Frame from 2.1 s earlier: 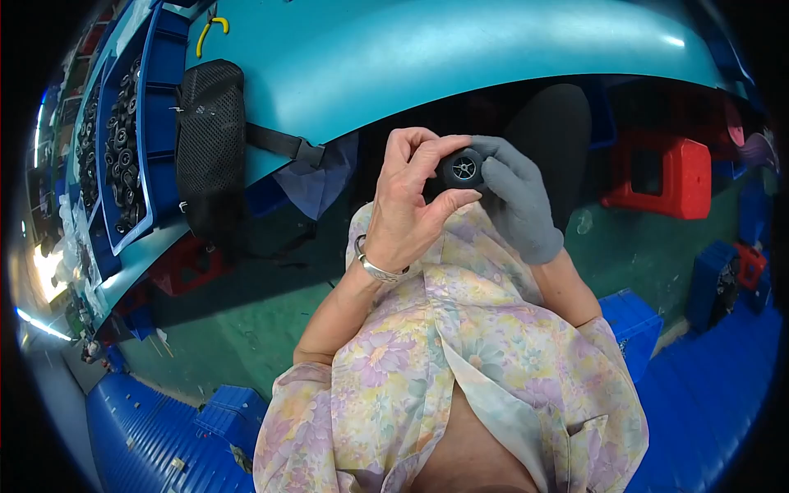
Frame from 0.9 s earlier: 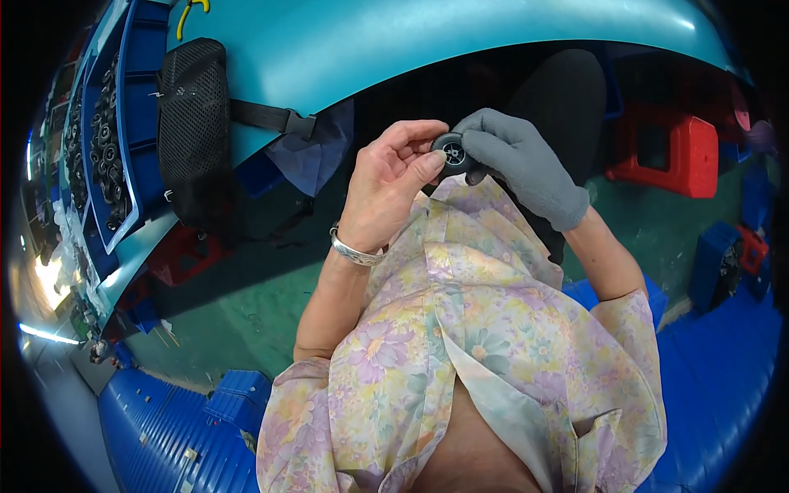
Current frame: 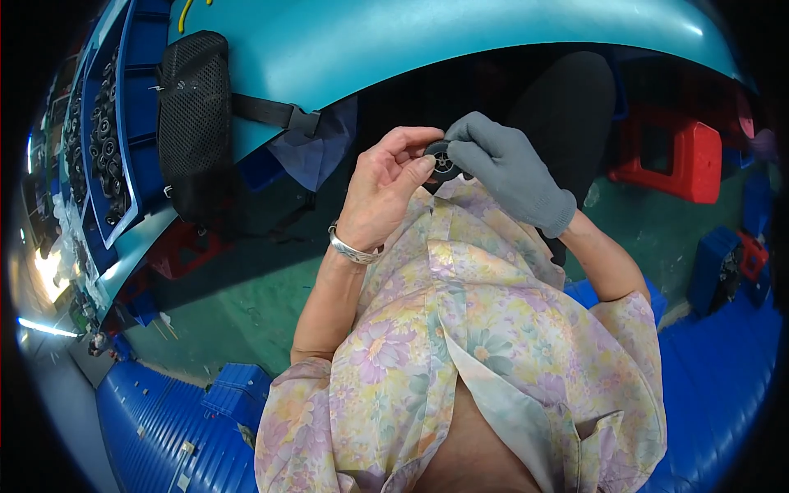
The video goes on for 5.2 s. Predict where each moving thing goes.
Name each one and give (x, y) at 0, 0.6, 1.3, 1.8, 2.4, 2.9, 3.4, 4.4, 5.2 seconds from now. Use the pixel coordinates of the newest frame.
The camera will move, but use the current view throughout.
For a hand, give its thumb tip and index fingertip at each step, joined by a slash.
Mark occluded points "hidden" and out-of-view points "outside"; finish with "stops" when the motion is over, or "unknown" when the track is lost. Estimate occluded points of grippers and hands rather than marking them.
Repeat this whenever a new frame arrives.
black toy wheel with chrome hub: (441, 160) (442, 152) (447, 169) (447, 164) (443, 176) (444, 163) (448, 154) (450, 176) (442, 177)
left hand: (438, 164)/(439, 135) (436, 169)/(424, 134) (437, 175)/(434, 146) (442, 177)/(432, 140) (438, 182)/(436, 152) (435, 168)/(433, 143) (435, 152)/(449, 130) (418, 162)/(462, 148) (412, 149)/(456, 163)
right hand: (456, 147)/(459, 154) (459, 145)/(451, 146) (458, 149)/(452, 166) (463, 153)/(457, 158) (445, 154)/(449, 170) (455, 161)/(446, 158) (451, 183)/(457, 157) (442, 196)/(452, 158) (454, 170)/(445, 160)

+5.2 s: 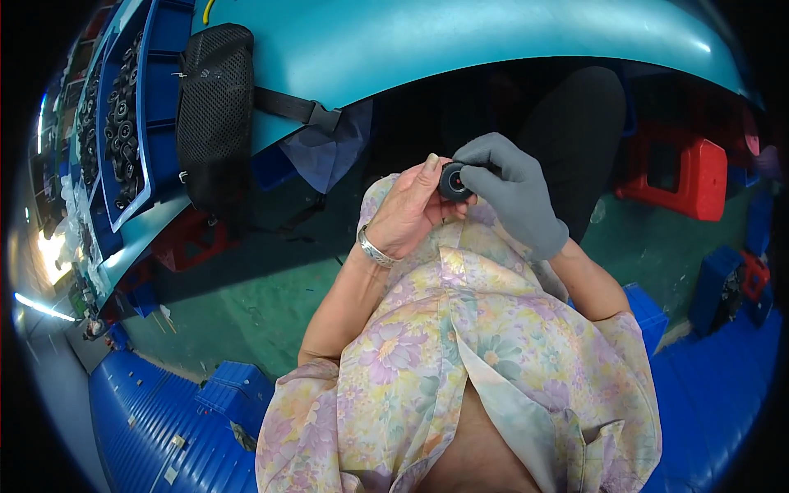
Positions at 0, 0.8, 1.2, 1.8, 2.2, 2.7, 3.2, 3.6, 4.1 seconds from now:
black toy wheel with chrome hub: (456, 181) (451, 187) (450, 192) (443, 191) (211, 155) hidden hidden hidden hidden
left hand: (428, 153)/(470, 169) (464, 216)/(443, 156) (466, 219)/(431, 155) (461, 216)/(420, 155) (239, 158)/(186, 146) (336, 136)/(309, 89) (478, 132)/(485, 97) (430, 68)/(422, 41) (435, 74)/(426, 51)
right hand: (468, 176)/(459, 165) (471, 181)/(455, 188) (467, 187)/(452, 193) (463, 182)/(442, 192) (492, 171)/(468, 178) (479, 177)/(465, 180) (546, 142)/(541, 135) outside unknown

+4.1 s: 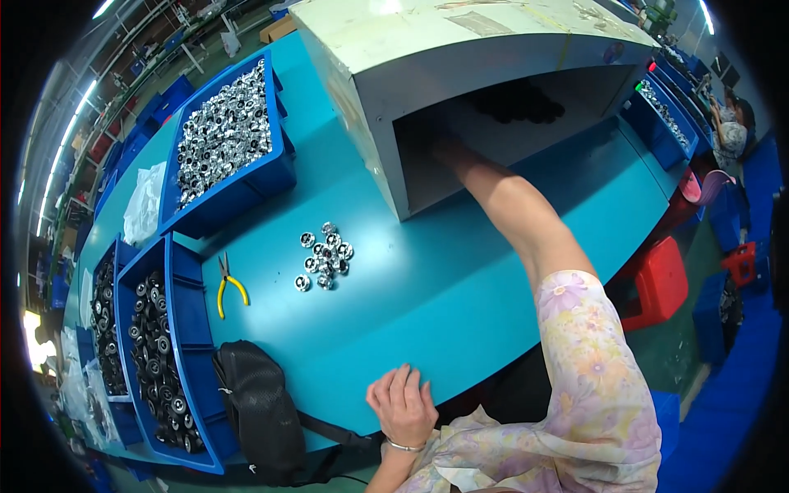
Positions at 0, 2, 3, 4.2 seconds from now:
left hand: (423, 386)/(415, 374) (463, 448)/(449, 442) (477, 458)/(452, 440) (453, 452)/(445, 442)
right hand: (397, 108)/(396, 95) (474, 434)/(459, 426) (478, 446)/(449, 449) (449, 452)/(448, 431)

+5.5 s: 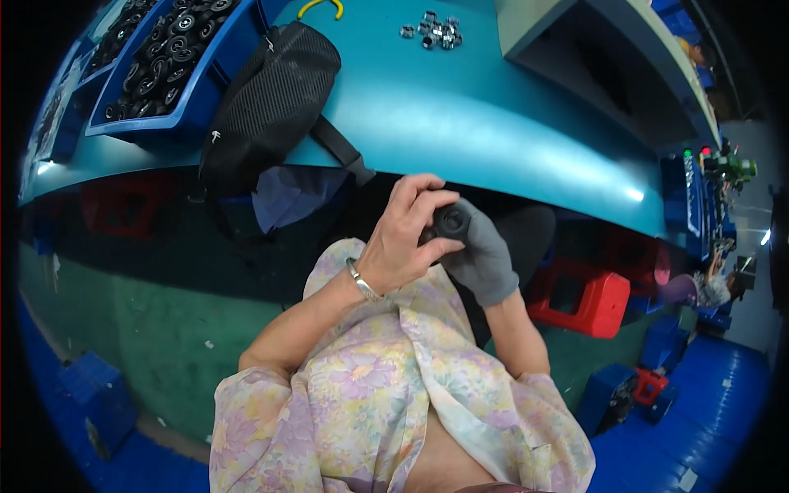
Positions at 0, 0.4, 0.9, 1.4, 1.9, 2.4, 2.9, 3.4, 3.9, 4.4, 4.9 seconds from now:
black rubber toy tire: (451, 221) (454, 230) (460, 249) (439, 250) (423, 238) (423, 233) (426, 237) (425, 238) (428, 241) (443, 244) (466, 239)
left hand: (452, 246)/(454, 201) (452, 249)/(457, 213) (444, 263)/(466, 239) (434, 262)/(454, 239) (424, 253)/(437, 227) (422, 248)/(438, 222) (425, 249)/(440, 223) (425, 253)/(441, 227) (426, 256)/(443, 228) (437, 258)/(454, 230) (465, 258)/(485, 223)
right hand: (474, 217)/(436, 209) (472, 233)/(453, 214) (452, 258)/(458, 244) (445, 250)/(433, 244) (428, 234)/(418, 238) (428, 229)/(414, 229) (427, 230)/(417, 231) (427, 235)/(416, 230) (434, 239)/(423, 234) (451, 241)/(438, 235) (486, 241)/(458, 230)

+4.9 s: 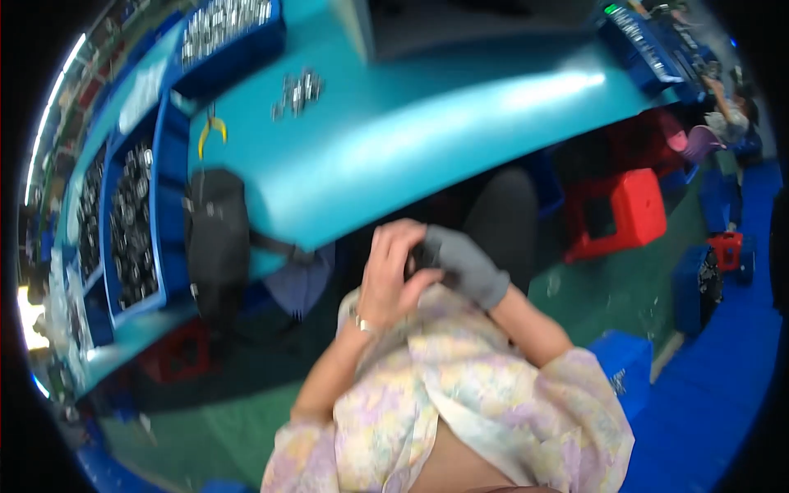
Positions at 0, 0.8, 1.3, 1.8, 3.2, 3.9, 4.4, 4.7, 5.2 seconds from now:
black rubber toy tire: (420, 256) (420, 251) (387, 248) (397, 267) (323, 262) (360, 243) (394, 247) (405, 244) (405, 248)
chrome wheel hub: (277, 111) (277, 111) (277, 111) (277, 111) hidden (375, 219) (403, 243) (415, 242) (414, 252)
left hand: (434, 271)/(425, 234) (436, 276)/(420, 234) (379, 261)/(394, 233) (371, 268)/(403, 253) (313, 276)/(318, 245) (351, 258)/(352, 224) (394, 259)/(390, 223) (403, 258)/(400, 221) (399, 260)/(401, 237)
right hand: (437, 249)/(412, 251) (436, 244)/(403, 245) (414, 269)/(411, 224) (393, 289)/(390, 247) (295, 135)/(296, 132) (390, 229)/(377, 210) (412, 258)/(407, 232) (421, 258)/(416, 233) (410, 268)/(408, 247)

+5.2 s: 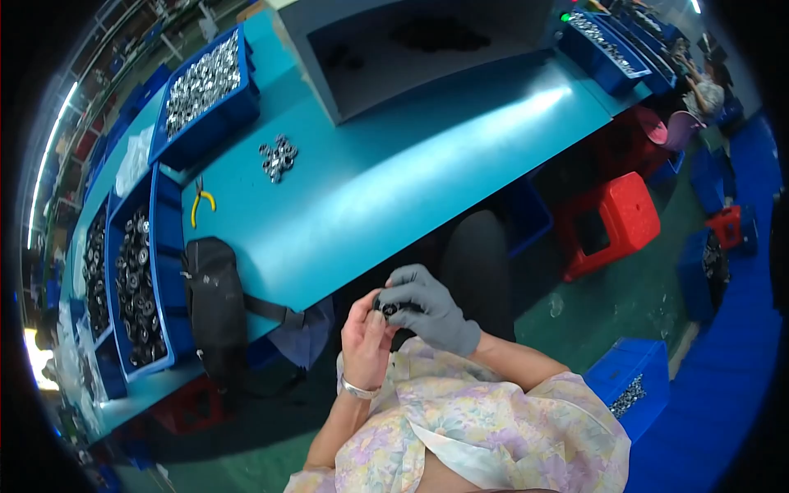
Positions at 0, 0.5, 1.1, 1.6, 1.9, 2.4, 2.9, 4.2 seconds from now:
black rubber toy tire: (383, 303) (385, 316) (382, 319) (387, 324) (385, 327) (385, 328) (391, 324) (398, 314)
chrome wheel hub: (390, 308) (389, 318) (388, 328) (388, 331) (382, 334) (376, 334) hidden hidden
left hand: (378, 316)/(380, 292) (380, 324)/(384, 303) (384, 329)/(379, 308) (383, 338)/(374, 312) (378, 342)/(371, 314) (378, 339)/(371, 320) (383, 332)/(379, 316) (399, 319)/(392, 310)
right hand: (391, 321)/(386, 303) (389, 331)/(385, 316) (390, 327)/(385, 309) (389, 333)/(384, 312) (385, 335)/(380, 314) (383, 331)/(381, 320) (388, 321)/(388, 314) (404, 315)/(399, 313)

